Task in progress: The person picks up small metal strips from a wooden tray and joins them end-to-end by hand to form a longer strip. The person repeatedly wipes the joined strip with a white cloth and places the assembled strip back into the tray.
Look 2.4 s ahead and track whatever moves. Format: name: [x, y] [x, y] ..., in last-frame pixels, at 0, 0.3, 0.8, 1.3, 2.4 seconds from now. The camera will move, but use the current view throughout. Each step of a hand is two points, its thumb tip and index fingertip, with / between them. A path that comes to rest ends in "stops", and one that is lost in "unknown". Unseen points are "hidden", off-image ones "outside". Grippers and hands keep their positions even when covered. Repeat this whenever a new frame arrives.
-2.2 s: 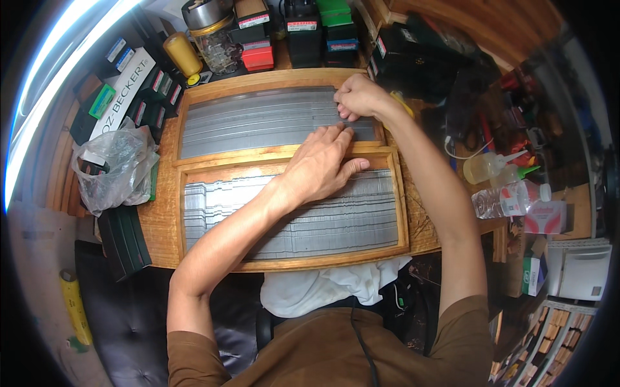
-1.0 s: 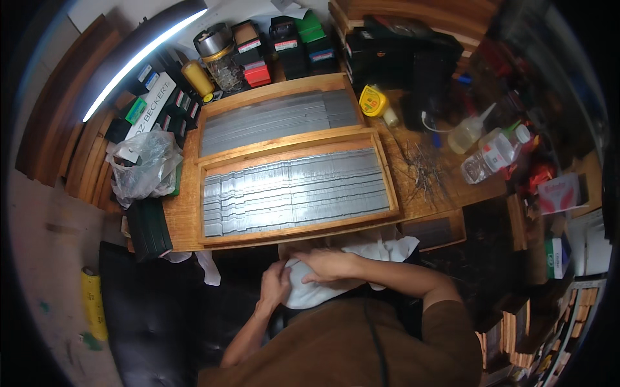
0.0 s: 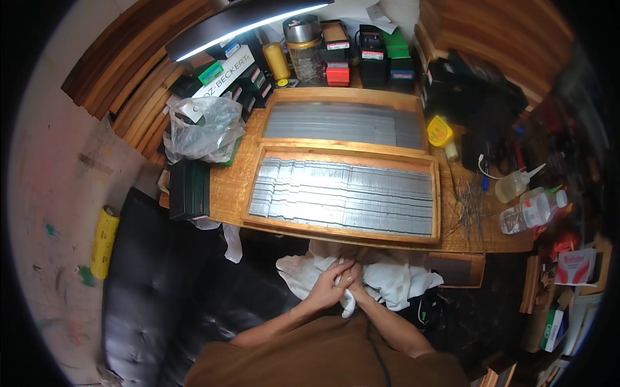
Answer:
left hand: [353, 278]/[353, 261] [342, 277]/[345, 266] [338, 272]/[338, 257] [342, 284]/[334, 268] [332, 269]/[328, 249]
right hand: [337, 261]/[334, 262] [332, 267]/[331, 265] [330, 265]/[328, 268] [319, 278]/[327, 278] [332, 269]/[334, 273]

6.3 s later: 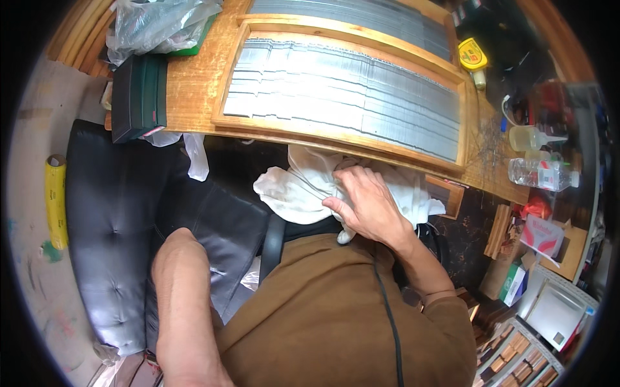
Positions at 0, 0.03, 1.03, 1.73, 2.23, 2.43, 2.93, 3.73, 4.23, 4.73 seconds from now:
white cloth: [334, 193] [334, 192] [317, 178] stops
flat bundle of thin metal strips: hidden hidden hidden [255, 78] [245, 80] [224, 81] [225, 131] [344, 190] [314, 198] [357, 203]
left hand: outside outside [276, 147]/[257, 113] [244, 79]/[237, 55] [255, 70]/[258, 66] [224, 60]/[228, 54] [202, 112]/[209, 100] [347, 176]/[349, 165] [305, 177]/[307, 165] [366, 191]/[366, 185]
right hand: [326, 202]/[339, 177] [325, 204]/[337, 178] [269, 48]/[273, 43] [263, 39]/[272, 43] [246, 31]/[263, 44] [266, 55]/[287, 60] [261, 76]/[273, 81] [357, 194]/[366, 191] [359, 183]/[366, 175] [355, 252]/[353, 242]

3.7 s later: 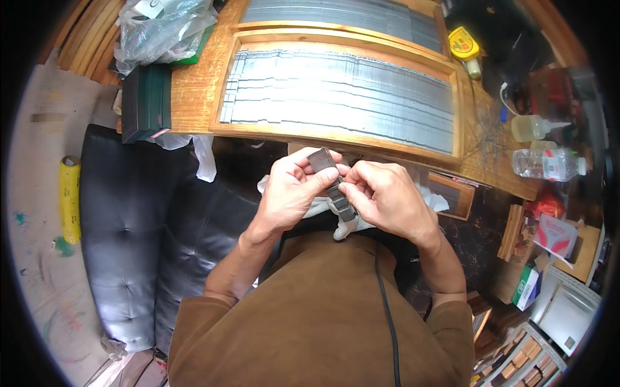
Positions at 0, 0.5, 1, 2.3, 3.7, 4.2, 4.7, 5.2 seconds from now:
flat bundle of thin metal strips: [332, 184] [306, 194] [350, 198] [357, 194] [355, 215] stops
left hand: [334, 170]/[337, 159] [296, 173]/[299, 162] [357, 186]/[359, 180] [369, 183]/[369, 180] [366, 203]/[369, 186] stops
right hand: [345, 187]/[354, 184] [345, 175]/[352, 167] [349, 247]/[347, 237] [356, 234]/[360, 226] [466, 197]/[436, 178] unknown

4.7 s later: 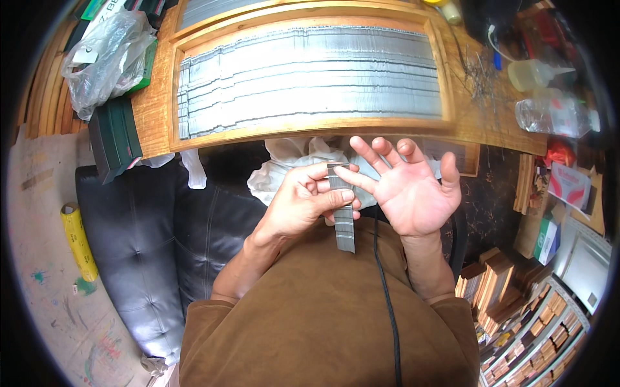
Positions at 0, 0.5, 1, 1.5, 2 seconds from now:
white cloth: [315, 163] [315, 163] [315, 163] [315, 163] [334, 179]
flat bundle of thin metal strips: [342, 208] [342, 207] [305, 187] [284, 179] [308, 191]
left hand: [351, 194]/[356, 172] [351, 192]/[355, 172] [306, 168]/[310, 162] [290, 177]/[290, 164] [316, 193]/[318, 185]
right hand: [457, 159]/[411, 150] [447, 152]/[402, 147] [330, 212]/[339, 199] [318, 207]/[316, 203] [320, 181]/[320, 160]

